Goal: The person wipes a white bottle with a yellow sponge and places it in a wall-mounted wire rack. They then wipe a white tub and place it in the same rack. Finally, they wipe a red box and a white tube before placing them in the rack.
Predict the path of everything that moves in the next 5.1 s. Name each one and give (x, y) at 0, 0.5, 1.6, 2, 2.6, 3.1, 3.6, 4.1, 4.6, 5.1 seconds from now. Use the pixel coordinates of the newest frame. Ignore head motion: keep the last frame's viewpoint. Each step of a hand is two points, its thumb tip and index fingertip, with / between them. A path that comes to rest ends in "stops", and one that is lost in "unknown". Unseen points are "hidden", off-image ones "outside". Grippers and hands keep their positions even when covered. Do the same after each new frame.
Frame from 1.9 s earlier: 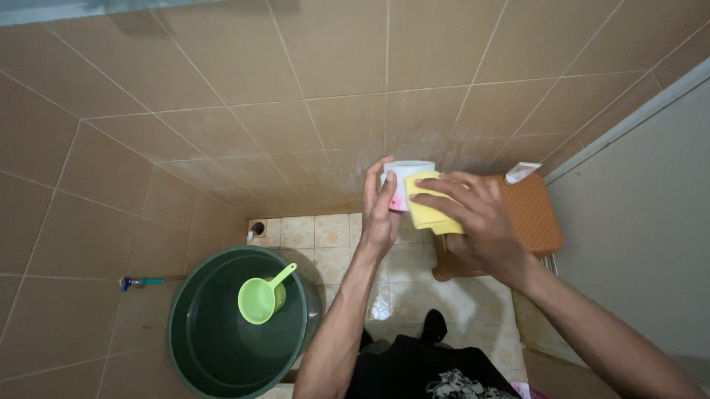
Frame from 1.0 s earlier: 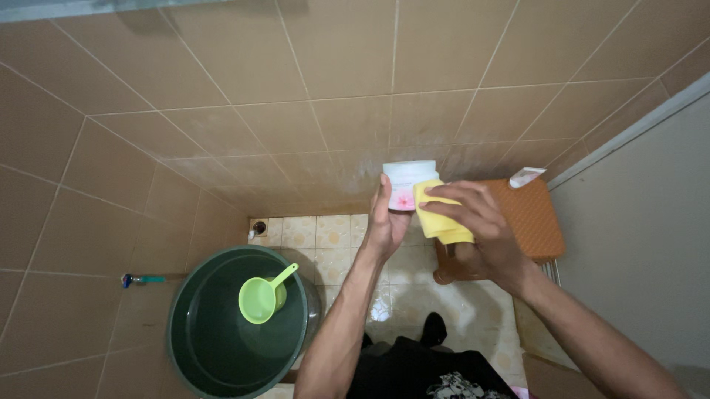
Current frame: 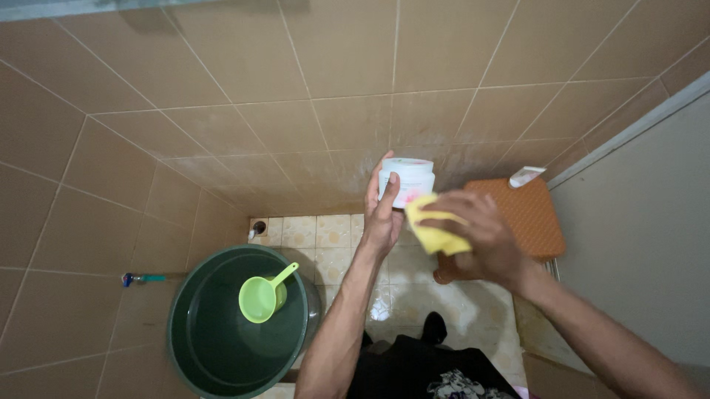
yellow sponge cloth: (437, 224) (444, 201) (448, 208) (450, 202) (433, 231) (439, 213) (430, 223) (434, 229) (438, 215) (444, 200)
left hand: (392, 175)/(392, 152) (383, 175)/(394, 156) (363, 174)/(401, 162) (378, 176)/(399, 160) (389, 177)/(393, 156) (378, 173)/(393, 153) (388, 174)/(387, 149) (399, 179)/(389, 156) stops
right hand: (433, 251)/(421, 224) (442, 261)/(432, 204) (440, 258)/(437, 211) (444, 220)/(437, 202) (444, 273)/(420, 240) (438, 238)/(427, 212) (443, 249)/(419, 224) (436, 257)/(420, 234) (446, 238)/(423, 215) (456, 227)/(432, 202)

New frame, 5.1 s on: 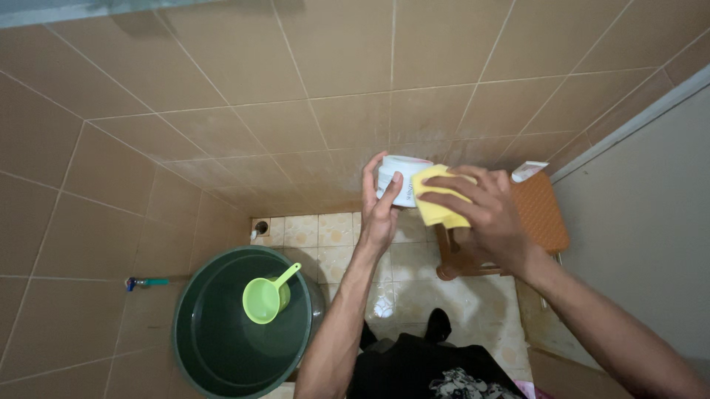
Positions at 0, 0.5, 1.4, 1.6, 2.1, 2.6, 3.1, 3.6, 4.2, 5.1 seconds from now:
yellow sponge cloth: (442, 196) (446, 196) (442, 222) (455, 194) (448, 213) (441, 221) (444, 202) (451, 188) (438, 218) (432, 220)
left hand: (396, 176)/(384, 151) (390, 174)/(382, 152) (374, 172)/(383, 153) (371, 174)/(388, 156) (377, 174)/(387, 157) (386, 174)/(387, 157) (388, 174)/(386, 155) (393, 184)/(402, 169) (382, 178)/(409, 166) (380, 176)/(406, 165)
right hand: (454, 223)/(429, 199) (449, 226)/(431, 195) (443, 256)/(428, 228) (460, 205)/(441, 189) (452, 225)/(432, 209) (443, 256)/(427, 227) (455, 212)/(427, 201) (471, 213)/(438, 182) (442, 254)/(424, 220) (445, 253)/(421, 227)

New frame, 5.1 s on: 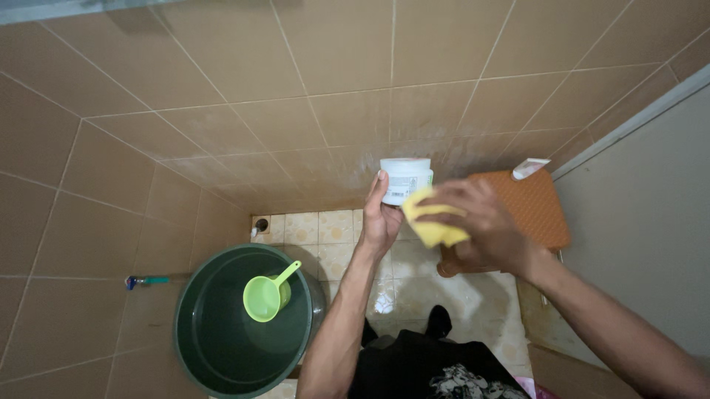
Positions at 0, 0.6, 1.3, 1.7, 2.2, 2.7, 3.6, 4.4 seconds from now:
yellow sponge cloth: (434, 217) (437, 206) (438, 195) (440, 191) (435, 205) (439, 204) (449, 190) (431, 218)
left hand: (381, 172)/(407, 161) (381, 175)/(403, 165) (376, 168)/(397, 157) (382, 170)/(392, 157) (385, 170)/(392, 157) (386, 173)/(385, 159) (386, 173)/(388, 153) (390, 178)/(380, 157)
right hand: (447, 250)/(423, 224) (439, 244)/(421, 208) (440, 216)/(422, 195) (453, 209)/(424, 190) (438, 227)/(416, 208) (431, 234)/(422, 207) (456, 215)/(432, 192) (444, 252)/(419, 217)

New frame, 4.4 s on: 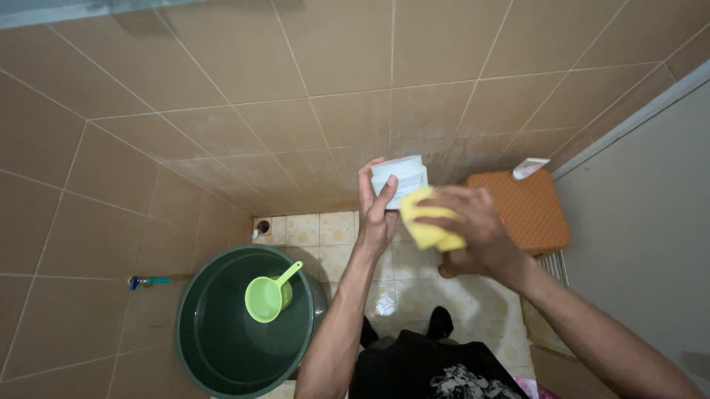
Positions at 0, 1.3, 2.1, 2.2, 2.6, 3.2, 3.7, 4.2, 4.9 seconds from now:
white tub with pink flower label: (399, 182) (402, 182) (401, 189) (402, 188) (403, 187) (407, 188) (406, 190) (401, 198) (400, 206)
yellow sponge cloth: (432, 219) (432, 205) (450, 192) (455, 190) (439, 206) (441, 213) (446, 206) (463, 197) (450, 227)
left hand: (391, 180)/(381, 159) (384, 176)/(401, 160) (376, 179)/(399, 165) (379, 182)/(399, 166) (386, 179)/(400, 165) (393, 178)/(402, 167) (386, 180)/(405, 168) (383, 190)/(396, 170) (388, 210)/(397, 172)
right hand: (444, 254)/(419, 219) (439, 240)/(422, 204) (441, 210)/(442, 186) (453, 202)/(446, 180) (440, 231)/(417, 216) (430, 242)/(424, 219) (449, 229)/(432, 208) (470, 212)/(456, 188) (438, 275)/(441, 234)

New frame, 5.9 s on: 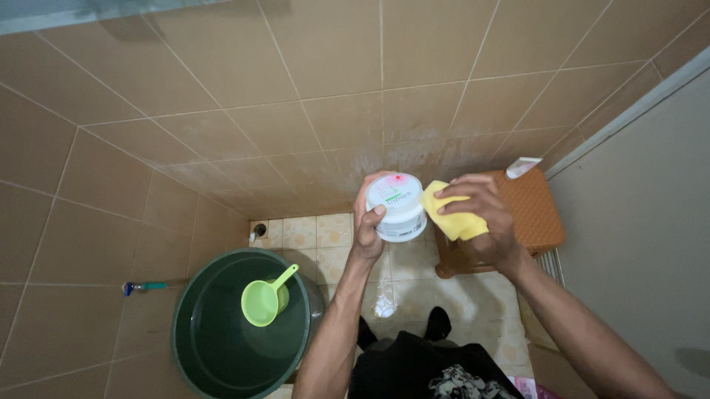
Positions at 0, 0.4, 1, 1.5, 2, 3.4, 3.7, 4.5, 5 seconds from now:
yellow sponge cloth: (454, 211) (447, 212) (439, 218) (445, 219) (443, 217) (452, 202) (443, 221) (450, 204) (446, 195)
left hand: (381, 210)/(391, 174) (382, 205)/(391, 174) (384, 202)/(392, 174) (384, 201)/(393, 174) (395, 198)/(397, 176) (395, 202)/(391, 175) (400, 211)/(389, 174) (393, 201)/(390, 171) (395, 194)/(388, 176)
right hand: (440, 222)/(442, 209) (429, 226)/(433, 209) (432, 243)/(433, 223) (432, 257)/(440, 223) (436, 235)/(433, 222) (448, 210)/(447, 194) (433, 241)/(437, 213) (440, 215)/(444, 196) (433, 225)/(442, 192)

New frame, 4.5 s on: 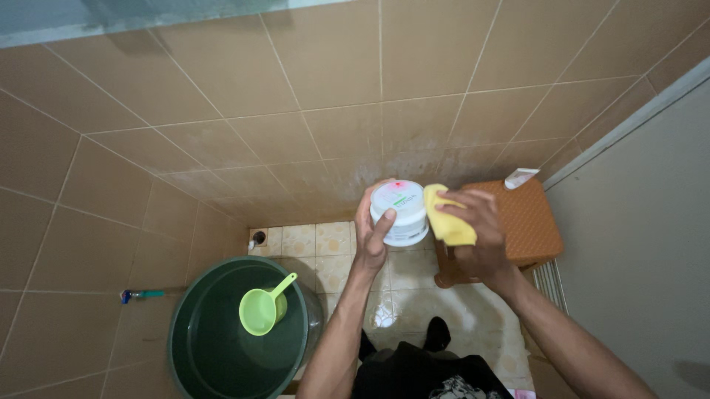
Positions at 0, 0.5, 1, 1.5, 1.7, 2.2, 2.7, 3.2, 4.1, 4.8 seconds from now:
white tub with pink flower label: (399, 213) (401, 214) (395, 201) (396, 203) (396, 204) (412, 211) (483, 234) (512, 245) (513, 236) (393, 190)
yellow sponge cloth: (449, 216) (445, 207) (433, 213) (425, 225) (428, 219) (481, 206) (538, 255) (530, 266) (521, 251) (521, 251)
left hand: (393, 213)/(391, 183) (395, 206)/(389, 188) (376, 194)/(382, 185) (377, 195)/(385, 188) (378, 194)/(387, 189) (403, 205)/(404, 192) (492, 244)/(475, 213) (524, 265)/(506, 230) (534, 257)/(503, 219) (406, 210)/(372, 169)
right hand: (439, 227)/(443, 208) (433, 236)/(442, 204) (430, 225)/(424, 202) (429, 259)/(415, 229) (428, 240)/(418, 222) (489, 210)/(486, 185) (551, 252)/(550, 246) (544, 262)/(544, 256) (521, 265)/(533, 231) (397, 222)/(416, 157)

